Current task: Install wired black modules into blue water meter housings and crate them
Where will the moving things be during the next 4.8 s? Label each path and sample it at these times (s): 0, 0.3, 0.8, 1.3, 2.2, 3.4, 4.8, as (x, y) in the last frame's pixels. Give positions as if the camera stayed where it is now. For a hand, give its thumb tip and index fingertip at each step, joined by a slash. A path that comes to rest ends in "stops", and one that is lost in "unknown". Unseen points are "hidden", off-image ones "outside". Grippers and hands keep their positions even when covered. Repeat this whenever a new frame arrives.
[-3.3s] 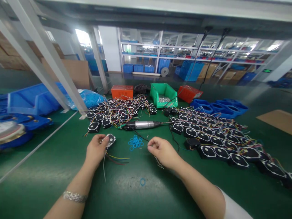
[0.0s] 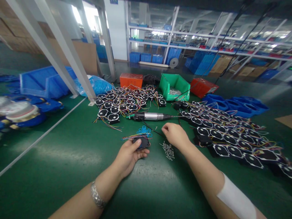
black wired module: (141, 142) (134, 137) (131, 135) (134, 136) (143, 142) (146, 149) (143, 142)
left hand: (143, 140)/(144, 139) (136, 135)/(137, 134) (136, 132)/(135, 131) (135, 137)/(138, 131) (144, 151)/(149, 141) (148, 153)/(145, 141) (141, 143)/(139, 135)
right hand: (164, 128)/(163, 130) (156, 127)/(158, 126) (148, 138)/(149, 138) (154, 140)/(154, 140) (152, 145)/(153, 146) (154, 144)/(153, 145) (163, 147)/(164, 147)

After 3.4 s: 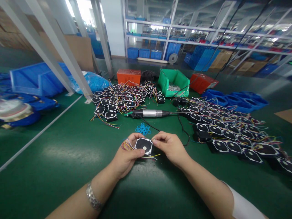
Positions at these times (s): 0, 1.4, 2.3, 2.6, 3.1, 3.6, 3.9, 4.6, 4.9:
black wired module: (144, 147) (141, 140) (147, 151) (148, 153) (141, 144) (150, 158) (151, 161) (140, 153) (128, 139)
left hand: (146, 151)/(143, 139) (139, 141)/(137, 132) (147, 147)/(145, 140) (148, 149)/(146, 141) (139, 140)/(138, 136) (151, 156)/(144, 149) (152, 158)/(147, 150) (141, 144)/(137, 142) (129, 132)/(123, 132)
right hand: (152, 141)/(152, 143) (163, 144)/(163, 144) (154, 137)/(151, 138) (153, 139)/(150, 139) (159, 137)/(153, 128) (160, 139)/(161, 140) (150, 146)/(149, 146) (151, 144)/(144, 142) (163, 135)/(158, 133)

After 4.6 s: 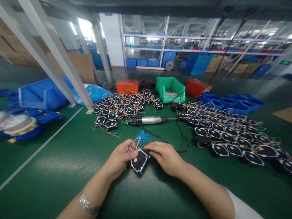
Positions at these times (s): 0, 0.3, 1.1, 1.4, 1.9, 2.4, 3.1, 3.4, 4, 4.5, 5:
black wired module: (140, 161) (128, 147) (125, 127) stops
black wired module: (202, 141) (202, 141) (204, 134) (170, 143) (135, 147) (141, 150) (133, 148) (134, 150) (134, 150) (138, 144) (144, 151)
small blue rubber ring: hidden hidden hidden hidden hidden (151, 139) (134, 145) (133, 146) (133, 148) hidden hidden
left hand: (140, 152)/(136, 150) (129, 140)/(123, 141) (133, 144)/(129, 134) (142, 154)/(146, 140) (138, 142)/(139, 145) (144, 146)/(143, 146) (139, 143)/(138, 146) (142, 147)/(139, 147) (130, 139)/(133, 146) (136, 147)/(139, 138) (150, 158)/(144, 143)
right hand: (150, 152)/(144, 149) (162, 142)/(157, 140) (211, 135)/(211, 136) (176, 143)/(171, 129) (151, 141)/(149, 137) (151, 139)/(151, 140) (166, 147)/(163, 151) (183, 154)/(180, 150) (173, 159)/(167, 159) (166, 156)/(165, 158) (162, 147)/(162, 147)

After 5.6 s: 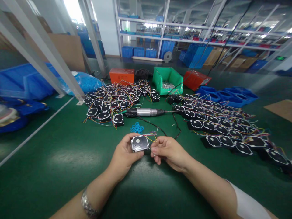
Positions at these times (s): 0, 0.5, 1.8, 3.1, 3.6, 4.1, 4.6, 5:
black wired module: (140, 144) (141, 145) (144, 149) (147, 162) (146, 161) (134, 158) (144, 174) (142, 174)
left hand: (146, 152)/(139, 136) (148, 154)/(140, 138) (146, 160)/(146, 142) (147, 153)/(150, 150) (146, 150)/(147, 148) (138, 142)/(138, 144) (152, 165)/(146, 147) (150, 164)/(146, 146)
right hand: (150, 150)/(153, 148) (149, 148)/(154, 146) (154, 142)/(149, 142) (155, 147)/(151, 148) (154, 151)/(146, 149) (156, 155)/(156, 156) (149, 151)/(147, 151) (149, 157)/(146, 160)

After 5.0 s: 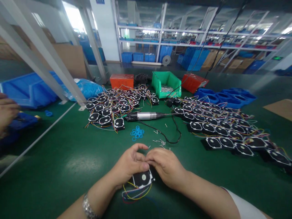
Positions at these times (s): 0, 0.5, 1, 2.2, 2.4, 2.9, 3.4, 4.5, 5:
black wired module: (142, 177) (118, 149) (116, 140) (106, 133) stops
black wired module: (196, 127) (196, 127) (196, 127) (129, 138) (131, 138) (132, 144) (135, 143) (132, 139) (127, 138)
small blue rubber ring: hidden hidden hidden (140, 134) (141, 134) (134, 142) hidden hidden hidden
left hand: (150, 167)/(146, 149) (125, 137)/(118, 133) (126, 140)/(122, 146) (124, 133)/(130, 134) (128, 134)/(132, 135) (134, 138)/(137, 139) (138, 140)/(138, 141) (135, 143)/(132, 137) (129, 138)/(126, 134)
right hand: (149, 160)/(146, 163) (174, 128)/(169, 124) (198, 127)/(193, 124) (141, 133)/(141, 133) (141, 138)/(140, 134) (136, 140)/(135, 142) (166, 125)/(169, 125) (142, 137)/(143, 139) (137, 142)/(134, 140)

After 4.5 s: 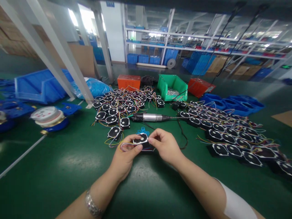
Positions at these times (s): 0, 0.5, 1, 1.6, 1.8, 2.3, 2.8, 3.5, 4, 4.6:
black wired module: (141, 141) (136, 139) (134, 136) (142, 142) (141, 142) (140, 141) (145, 151) (141, 148) (149, 163) (145, 166)
left hand: (143, 145)/(139, 138) (137, 139)/(134, 135) (134, 137)/(130, 130) (141, 144)/(138, 133) (140, 143)/(136, 132) (139, 142)/(137, 133) (143, 146)/(141, 141) (140, 142)/(136, 141) (149, 158)/(142, 150) (147, 154)/(142, 150)
right hand: (149, 139)/(149, 141) (145, 143)/(141, 141) (168, 137)/(169, 139) (165, 138)/(161, 136) (156, 137)/(154, 135) (150, 139)/(147, 139) (149, 138)/(148, 136) (156, 152)/(155, 151) (146, 144)/(144, 144) (145, 150)/(146, 152)

